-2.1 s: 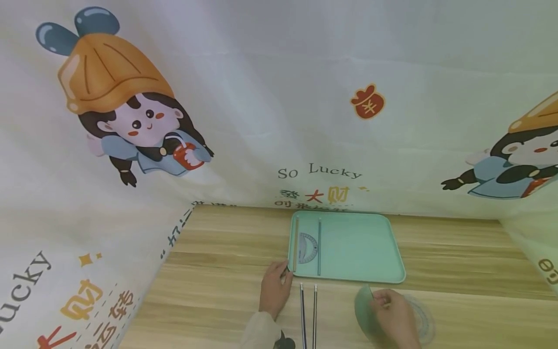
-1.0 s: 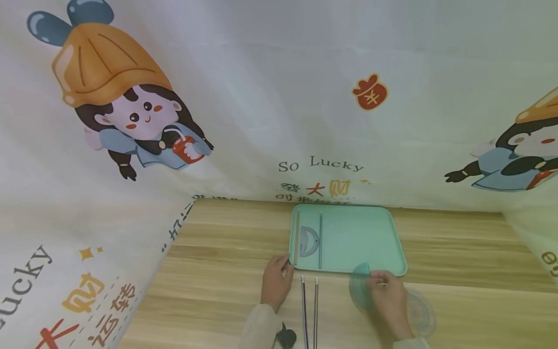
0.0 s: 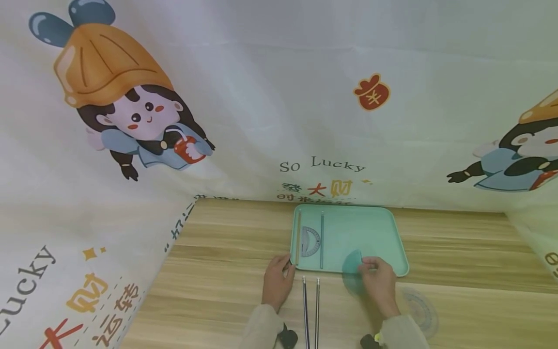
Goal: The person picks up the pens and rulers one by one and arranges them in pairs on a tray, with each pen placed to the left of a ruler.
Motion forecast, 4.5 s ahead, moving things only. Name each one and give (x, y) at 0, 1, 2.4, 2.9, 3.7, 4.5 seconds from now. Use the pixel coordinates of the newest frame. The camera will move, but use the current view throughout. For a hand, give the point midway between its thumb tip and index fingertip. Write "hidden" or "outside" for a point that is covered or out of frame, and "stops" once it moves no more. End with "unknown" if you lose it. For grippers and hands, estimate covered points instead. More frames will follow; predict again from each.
teal plastic protractor: (352, 270) (346, 257) (340, 249) (339, 243) stops
right hand: (350, 258) (342, 246) (336, 237) stops

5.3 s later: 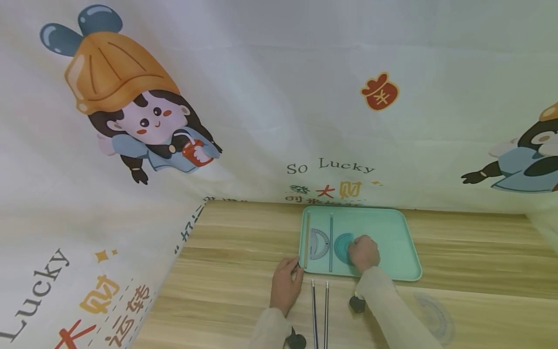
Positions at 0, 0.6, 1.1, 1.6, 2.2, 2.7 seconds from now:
right hand: (343, 241) (344, 236) (341, 240) (336, 252) (333, 268) (334, 284)

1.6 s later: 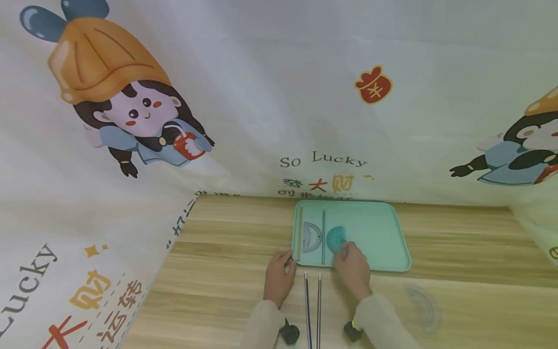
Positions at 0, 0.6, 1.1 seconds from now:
right hand: (329, 245) (325, 261) (326, 277)

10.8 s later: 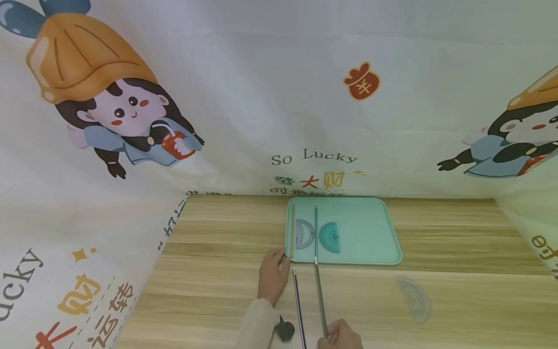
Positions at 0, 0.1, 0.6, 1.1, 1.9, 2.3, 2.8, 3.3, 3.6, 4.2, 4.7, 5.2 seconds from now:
dark striped pencil: (321, 300) (322, 297) (329, 294) (334, 291) (341, 283) (340, 280) (345, 273) (347, 269) (350, 263) (354, 255) (356, 249) (355, 243)
right hand: (316, 327) (318, 325) (323, 321) (326, 318) (333, 308) (332, 304) (335, 297) (337, 292) (340, 286) (345, 276) (346, 270) (346, 264)

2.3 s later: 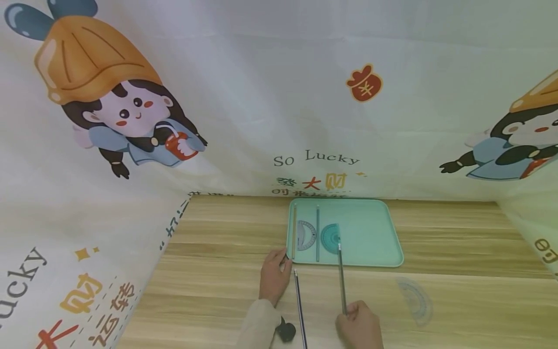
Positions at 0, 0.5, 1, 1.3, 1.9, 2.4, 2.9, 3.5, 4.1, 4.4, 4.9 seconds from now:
dark striped pencil: (342, 281) (346, 274) (349, 271) (352, 265) (356, 257) (358, 251) (357, 244) (352, 234) (348, 229) stops
right hand: (334, 306) (337, 298) (338, 293) (342, 287) (347, 278) (348, 271) (348, 265) (343, 254) (340, 248) stops

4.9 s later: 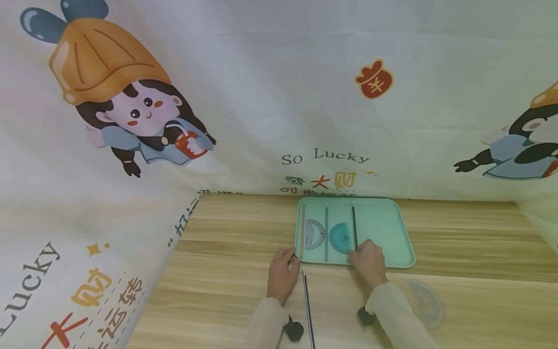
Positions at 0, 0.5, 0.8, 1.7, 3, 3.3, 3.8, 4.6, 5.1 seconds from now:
right hand: (347, 249) (347, 248) (345, 248) (344, 251) (343, 251) (345, 251) (348, 255) (356, 267) (363, 272)

